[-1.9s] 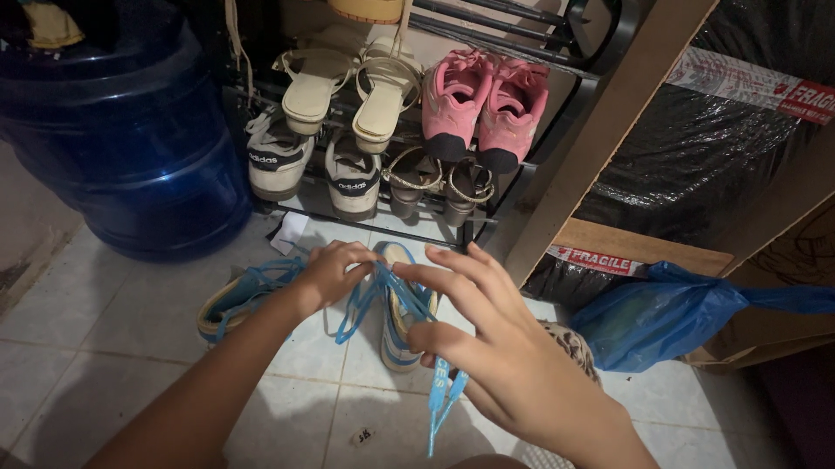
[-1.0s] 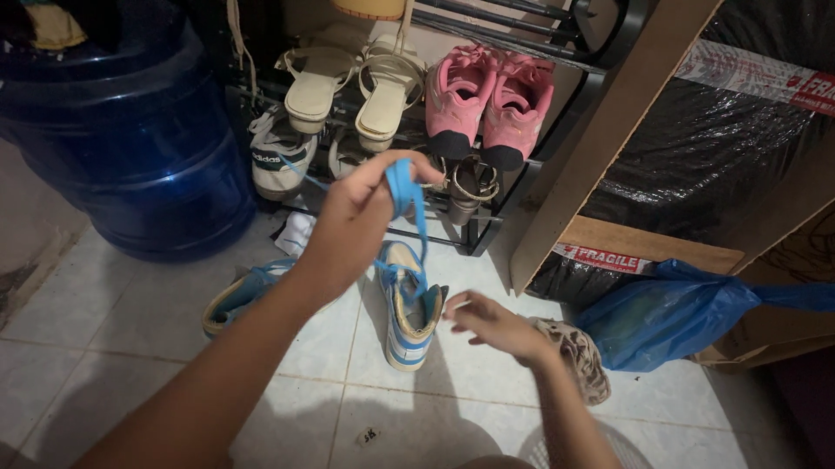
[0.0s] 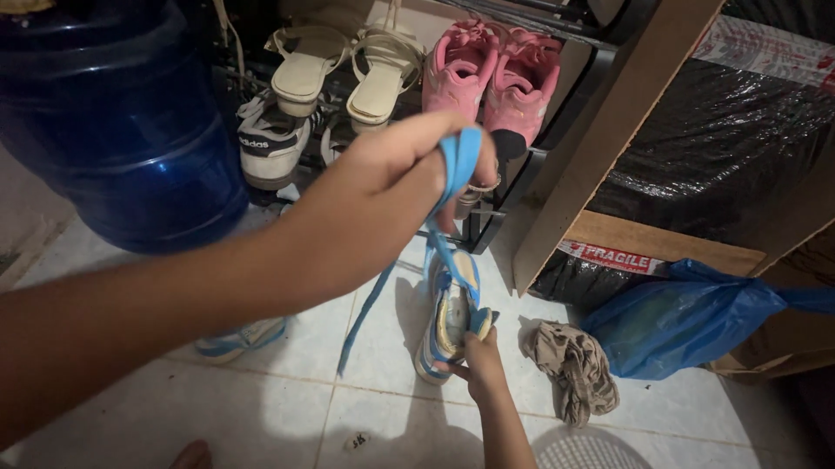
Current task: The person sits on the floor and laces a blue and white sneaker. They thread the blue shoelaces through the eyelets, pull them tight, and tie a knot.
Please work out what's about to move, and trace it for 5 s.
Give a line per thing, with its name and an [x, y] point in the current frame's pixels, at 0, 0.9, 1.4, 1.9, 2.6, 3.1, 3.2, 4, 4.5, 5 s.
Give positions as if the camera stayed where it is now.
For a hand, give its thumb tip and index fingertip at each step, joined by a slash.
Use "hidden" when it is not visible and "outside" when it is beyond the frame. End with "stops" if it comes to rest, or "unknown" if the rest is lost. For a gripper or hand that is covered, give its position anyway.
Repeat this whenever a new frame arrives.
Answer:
blue and white high-top sneaker: [449, 319] hidden hidden [387, 362] stops
blue shoelace: [447, 202] [593, 300] [615, 344] [521, 271] [405, 207] [241, 236] [246, 235] [412, 316] [415, 322] [393, 294]
left hand: [459, 165]/[494, 185] [580, 301]/[610, 342] [628, 326]/[661, 393] [588, 274]/[666, 311] [436, 150]/[488, 194] outside/[299, 38] [220, 6]/[298, 45] [416, 307]/[420, 302] [403, 323]/[399, 313] [348, 268]/[354, 259]
right hand: [466, 335]/[471, 320] [458, 334]/[460, 320] [455, 339]/[467, 332] [489, 295]/[471, 270] [461, 263]/[457, 241] [464, 295]/[478, 271] [466, 306]/[489, 283] [413, 351]/[428, 322] [422, 340]/[412, 332] [457, 322]/[448, 326]

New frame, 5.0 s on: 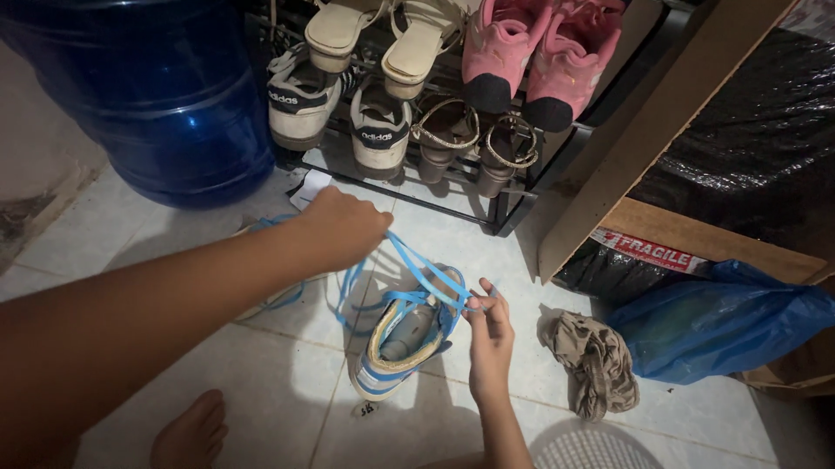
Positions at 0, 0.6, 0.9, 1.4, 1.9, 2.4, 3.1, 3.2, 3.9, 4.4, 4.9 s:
blue shoelace: [415, 267] [410, 247] [399, 251] [408, 269] [417, 241] [402, 225] [442, 241] [433, 249] [399, 257] [428, 274] [425, 263]
left hand: [371, 235]/[377, 226] [392, 195]/[389, 195] [381, 203]/[384, 193] [409, 270]/[408, 256] [326, 242]/[323, 239] [360, 142]/[377, 147] [481, 168]/[489, 198] [482, 160]/[491, 195] [452, 207]/[439, 182] [360, 289]/[366, 275] [427, 279]/[430, 283]
right hand: [479, 303]/[469, 307] [456, 304]/[454, 295] [438, 306]/[441, 298] [422, 293]/[427, 266] [565, 250]/[549, 261] [471, 289]/[464, 277] [453, 305]/[448, 295] [444, 313]/[445, 300] [451, 308]/[447, 308] [515, 247]/[494, 251] [446, 254]/[450, 246]

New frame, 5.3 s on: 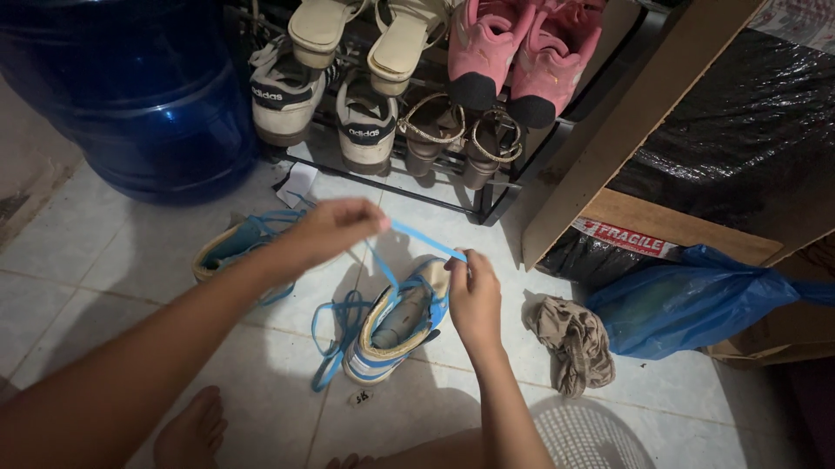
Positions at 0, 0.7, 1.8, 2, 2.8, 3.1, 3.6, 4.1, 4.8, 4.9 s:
blue and white high-top sneaker: [398, 322] [391, 319] [415, 306] stops
blue shoelace: [404, 237] [384, 283] [319, 115] [321, 69] [387, 128] [409, 197] [428, 261] [407, 278] [431, 229] [427, 235]
left hand: [389, 222]/[388, 229] [376, 271]/[377, 266] [291, 99]/[309, 121] [261, 50]/[277, 80] [381, 89]/[382, 104] [394, 186]/[392, 192] [389, 213]/[389, 219] [386, 253]/[388, 250] [399, 240]/[389, 193] [389, 229]/[376, 182]
right hand: [457, 258]/[455, 257] [402, 315]/[402, 282] [339, 149]/[330, 150] [374, 83]/[354, 99] [401, 84]/[376, 95] [421, 195]/[414, 205] [459, 285]/[468, 286] [441, 287]/[447, 292] [487, 238]/[469, 222] [490, 255]/[475, 234]

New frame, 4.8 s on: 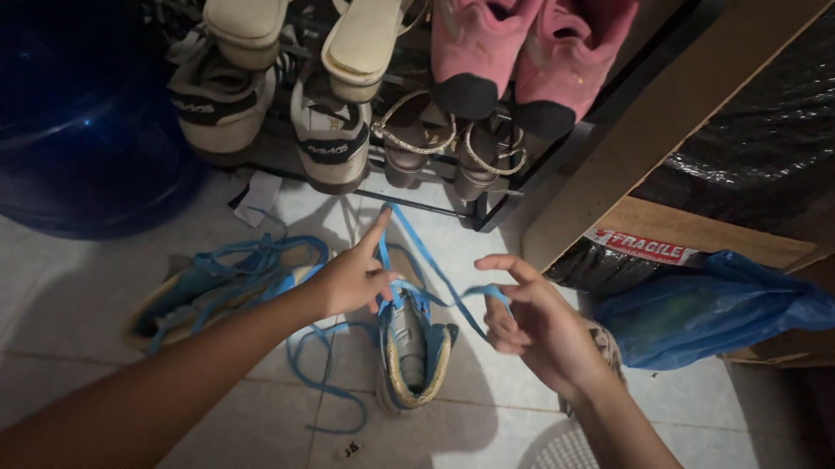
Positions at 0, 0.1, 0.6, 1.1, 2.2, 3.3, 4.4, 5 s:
blue and white high-top sneaker: [412, 339] [412, 339] [412, 339] [412, 339] [412, 339] [412, 339] [399, 338] [387, 357]
blue shoelace: [431, 267] [425, 274] [425, 301] [349, 249] [435, 312] [452, 286] [430, 322] [429, 323]
left hand: [391, 274]/[375, 213] [378, 262]/[358, 202] [391, 311]/[401, 254] [330, 212]/[346, 188] [408, 326]/[422, 303] [347, 301]/[343, 294] [368, 315]/[382, 313] [424, 296]/[440, 302]
right hand: [505, 291]/[479, 267] [508, 308]/[487, 278] [481, 308]/[457, 278] [444, 330]/[459, 297] [465, 297]/[452, 298] [651, 254]/[688, 240] [478, 305]/[469, 306] [459, 346]/[456, 321]

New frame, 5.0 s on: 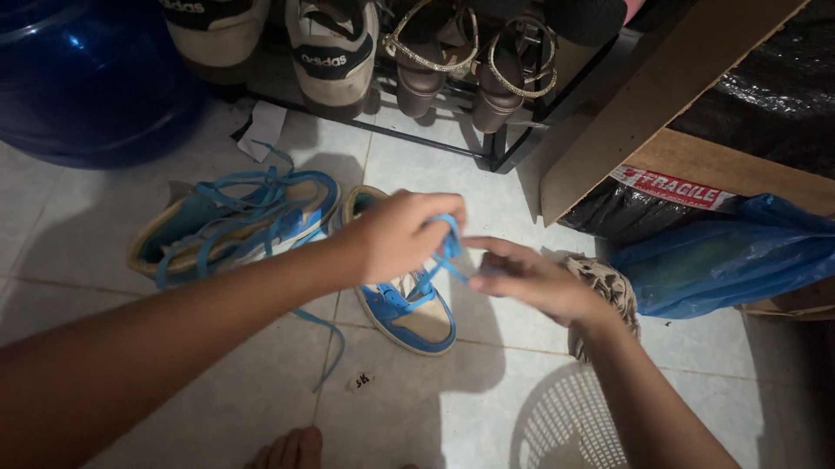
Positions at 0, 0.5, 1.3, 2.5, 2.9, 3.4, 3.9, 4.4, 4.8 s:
blue and white high-top sneaker: [401, 287] [398, 287] [401, 289] [412, 289] [416, 283] [434, 284] [438, 297] [457, 307] [457, 307]
blue shoelace: [445, 257] [486, 266] [491, 289] [442, 292] [446, 274] [443, 237] [450, 238] [491, 304] [562, 268]
left hand: [442, 223]/[459, 231] [396, 263]/[415, 259] [414, 286]/[421, 285] [456, 276]/[467, 266] [457, 244]/[464, 239] [432, 198]/[416, 167] [426, 194]/[409, 189] [447, 120]/[434, 137] [502, 222]/[486, 210]
right hand: [475, 283]/[471, 260] [511, 232]/[497, 271] [517, 258]/[528, 302] [439, 309]/[449, 297] [444, 302]/[457, 307] [471, 303]/[478, 311] [488, 315]/[485, 312] [651, 211]/[632, 212] [664, 200]/[646, 240]

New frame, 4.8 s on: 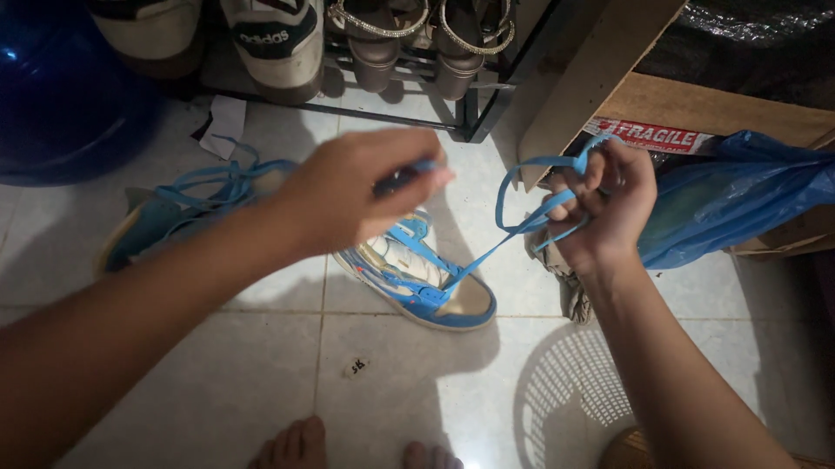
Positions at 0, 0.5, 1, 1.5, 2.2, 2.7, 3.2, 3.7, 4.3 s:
blue and white high-top sneaker: [417, 274] [417, 274] [417, 275] [389, 262] [381, 259] stops
blue shoelace: [519, 221] [518, 218] [510, 220] [484, 205] [525, 232] [549, 203] [526, 227] [456, 255] [454, 255]
left hand: [445, 177]/[431, 169] [423, 202]/[417, 162] [393, 286]/[398, 276] [365, 262]/[375, 255] [365, 282]/[376, 264] [390, 288]/[385, 269] [393, 268]/[396, 265] [404, 274]/[398, 268] [388, 286]/[399, 283]
right hand: [619, 141]/[604, 185] [616, 136]/[596, 183] [595, 150]/[597, 203] [587, 147]/[560, 135] [660, 158]/[623, 154] [704, 103]/[634, 121] [639, 108]/[623, 104] [507, 242]/[505, 240] [507, 258]/[493, 248]

